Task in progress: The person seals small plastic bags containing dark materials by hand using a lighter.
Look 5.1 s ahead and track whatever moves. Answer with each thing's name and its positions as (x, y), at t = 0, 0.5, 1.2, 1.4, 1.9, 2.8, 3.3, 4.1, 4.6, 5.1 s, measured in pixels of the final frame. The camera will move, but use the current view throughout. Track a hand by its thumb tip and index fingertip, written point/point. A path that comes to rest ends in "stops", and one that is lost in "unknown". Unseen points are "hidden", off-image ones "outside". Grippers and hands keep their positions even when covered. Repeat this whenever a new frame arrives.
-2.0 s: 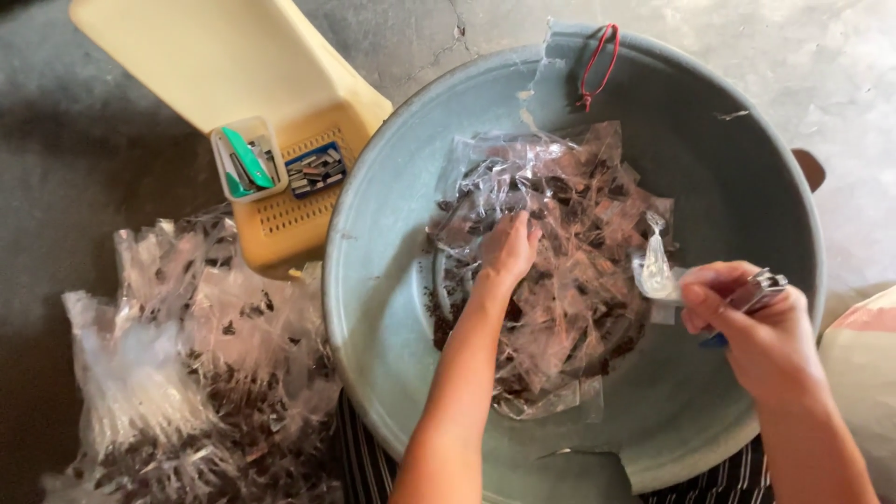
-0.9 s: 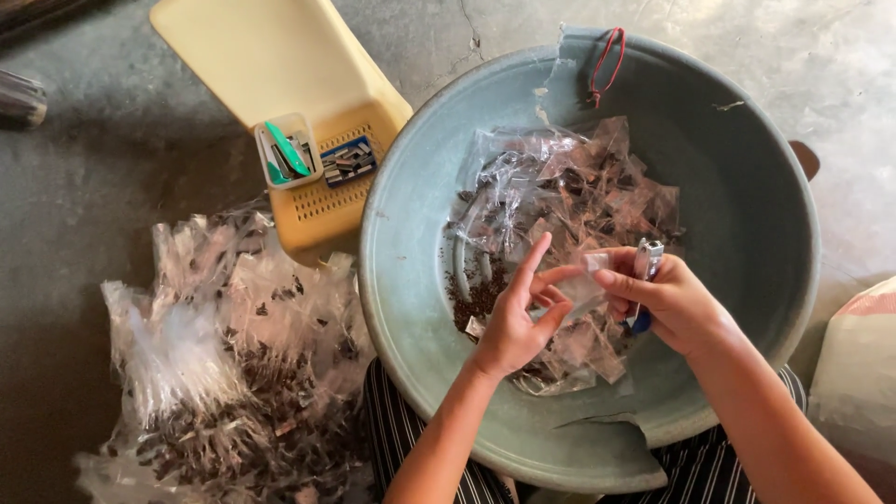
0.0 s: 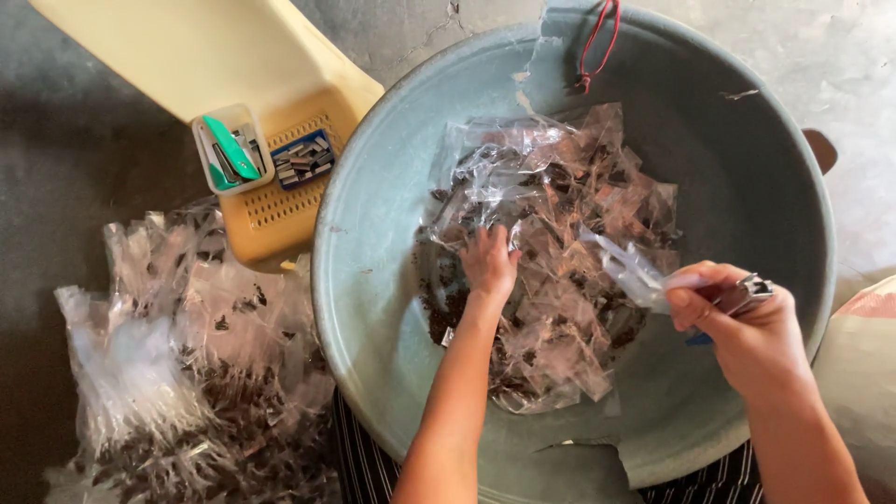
blue and silver stapler: (731, 302) (659, 305) (664, 295) (734, 289) (742, 304) (641, 309) (544, 277) (544, 291) (543, 296) (630, 282)
bunch of small clear plastic bags: (630, 272) (590, 314) (591, 316) (601, 292) (643, 291) (539, 335) (501, 312) (98, 415) hidden hidden
left hand: (518, 252)/(502, 237) (566, 285)/(552, 286) (568, 320)/(568, 338) (534, 289)/(532, 301) (485, 173)/(478, 176) (538, 359)/(561, 375) (496, 351)/(512, 350) (133, 446)/(116, 460) (139, 400)/(86, 387) (473, 306)/(500, 269)
right hand: (674, 298)/(677, 292) (606, 315)/(596, 266) (605, 301)/(604, 287) (656, 293)/(664, 292) (667, 292)/(670, 296) (555, 317)/(577, 306) (517, 226)/(496, 265) (570, 280)/(596, 303) (514, 296)/(521, 296) (603, 282)/(604, 271)

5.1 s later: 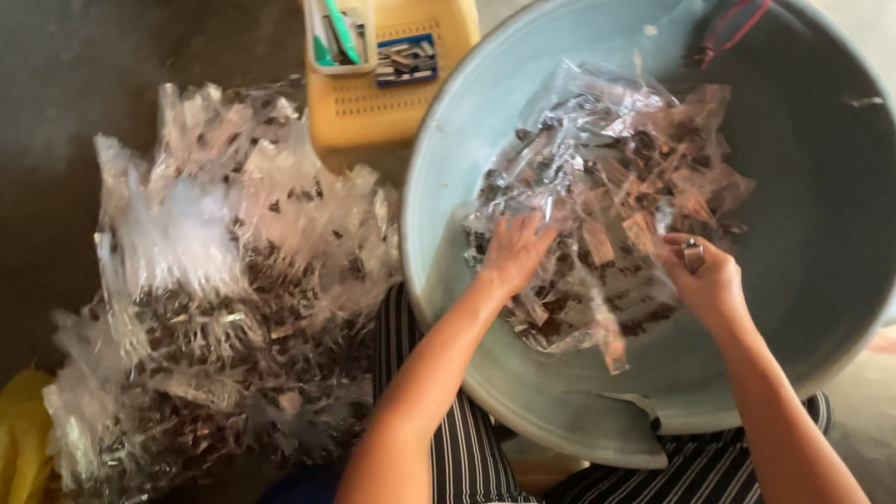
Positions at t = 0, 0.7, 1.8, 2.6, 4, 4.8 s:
blue and silver stapler: (692, 258) (694, 247) (883, 268) outside (888, 258) (799, 271)
bunch of small clear plastic bags: (650, 231) (633, 241) (807, 228) (809, 271) (730, 247) (689, 264)
left hand: (520, 254)/(559, 221) (629, 252)/(643, 246) (597, 262)/(601, 267) (578, 322)/(591, 319) (549, 223)/(555, 228) (547, 239)/(549, 247)
right hand: (665, 253)/(665, 244) (649, 232)/(645, 219) (825, 245)/(838, 210) outside/(868, 268) (804, 238)/(821, 234) (734, 256)/(742, 250)

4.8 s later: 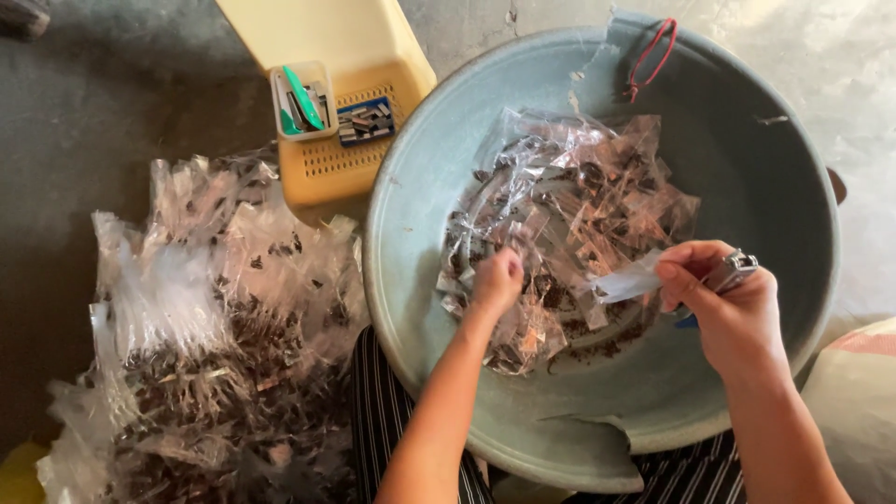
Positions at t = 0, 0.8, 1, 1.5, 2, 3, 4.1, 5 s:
blue and silver stapler: (722, 280) (732, 281) (731, 280) (681, 273) (661, 265) (642, 218) (548, 297) (787, 292)
bunch of small clear plastic bags: (629, 281) (642, 277) (645, 275) (601, 272) (572, 276) (556, 299) hidden hidden
bunch of small clear plastic bags: hidden hidden hidden hidden hidden hidden (506, 295) (706, 264)
left hand: (517, 268)/(519, 276) (518, 240)/(511, 228) (522, 239)/(522, 244) (568, 230)/(564, 234) (582, 310)/(588, 264) (525, 349)/(524, 352) (477, 224)/(471, 218) (555, 203)/(541, 190)
right hand: (666, 271)/(673, 265) (678, 266)/(682, 265) (681, 267)/(684, 265) (625, 268)/(619, 249) (595, 272)/(607, 280) (628, 161)/(613, 228) (532, 310)/(537, 299) (728, 271)/(732, 273)

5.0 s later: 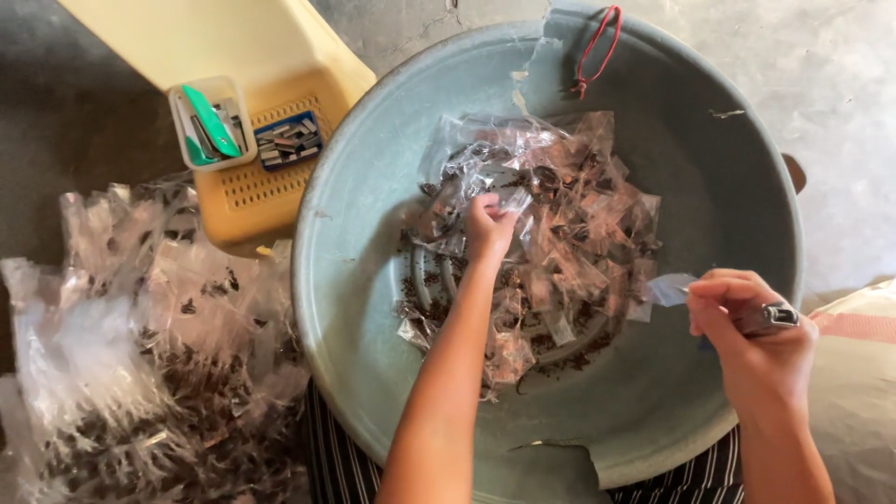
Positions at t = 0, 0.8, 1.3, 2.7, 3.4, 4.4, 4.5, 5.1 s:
blue and silver stapler: (757, 322) (703, 297) (714, 285) (776, 279) (733, 278) (753, 297) (748, 296) (635, 309)
bunch of small clear plastic bags: (671, 290) (594, 289) (585, 303) (647, 282) (613, 275) (592, 232) (612, 232) (529, 323)
left hand: (513, 212)/(498, 198) (563, 269)/(551, 246) (545, 286)/(547, 268) (487, 239)/(495, 249) (443, 218)/(442, 215) (442, 214)/(439, 205) (444, 221)/(422, 208) (495, 257)/(445, 196)
right hand: (694, 298)/(698, 301) (624, 285)/(626, 231) (635, 280)/(625, 216) (717, 256)/(725, 255) (668, 264)/(668, 258) (662, 276)/(672, 283) (667, 277)/(668, 275) (572, 314)/(569, 244)

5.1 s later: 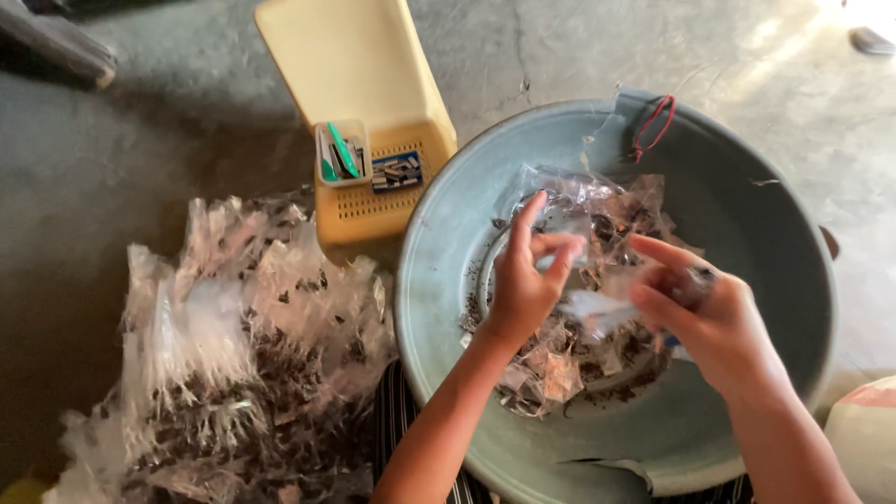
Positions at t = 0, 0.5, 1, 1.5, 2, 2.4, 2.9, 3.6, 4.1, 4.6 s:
blue and silver stapler: (689, 293) (673, 285) (597, 296) (637, 255) (524, 400) (592, 290) (700, 317) (598, 352) (587, 355) (648, 302)
bunch of small clear plastic bags: (599, 304) (587, 318) (542, 285) (546, 341) (169, 351) hidden hidden hidden hidden hidden
bunch of small clear plastic bags: hidden hidden hidden hidden hidden hidden (629, 308) (552, 341) (535, 286) (578, 309)
left hand: (577, 248)/(543, 198) (597, 327)/(611, 351) (536, 308)/(546, 330) (512, 396)/(515, 396) (185, 394)/(153, 392) (363, 282)/(370, 272) (508, 352)/(499, 357) (547, 330)/(559, 329) (553, 302)/(553, 297) (572, 311)/(584, 277)
right hand: (637, 294)/(634, 244) (610, 288)/(610, 281) (568, 262)/(556, 252) (621, 208)/(612, 253) (526, 415)/(527, 383) (578, 292)/(590, 298) (662, 303)/(657, 299) (577, 366)/(564, 359) (574, 365)/(561, 349) (609, 281)/(605, 269)

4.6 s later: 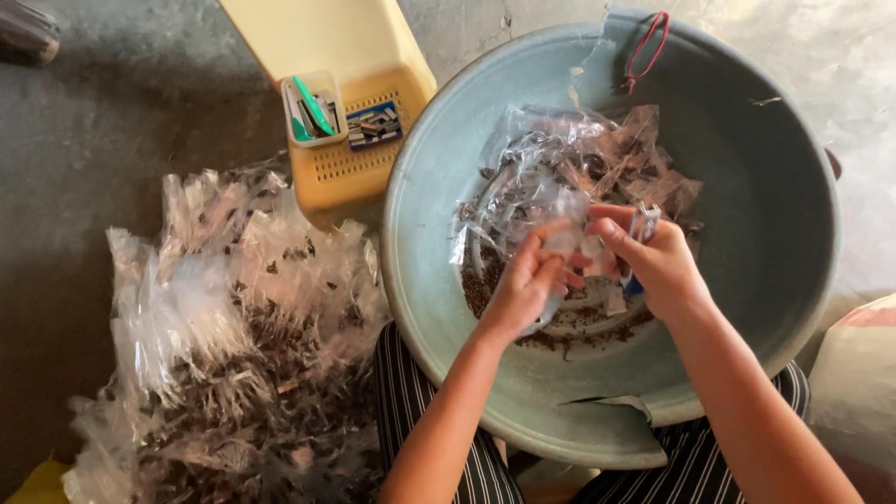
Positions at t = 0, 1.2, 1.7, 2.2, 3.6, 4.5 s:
blue and silver stapler: (640, 241) (748, 238) (689, 229) (708, 217) (723, 210) (618, 239)
bunch of small clear plastic bags: (568, 255) (661, 249) (621, 244) (627, 264) (624, 264) (601, 270)
left hand: (562, 258)/(573, 220) (519, 218)/(526, 215) (612, 238)/(606, 155) (608, 267)/(604, 279) (557, 272)/(542, 300) (585, 245)/(583, 250)
right hand: (599, 222)/(594, 210) (688, 233)/(696, 228) (633, 238)/(632, 192) (656, 224)/(655, 222) (663, 221)/(668, 210) (607, 256)/(595, 224)

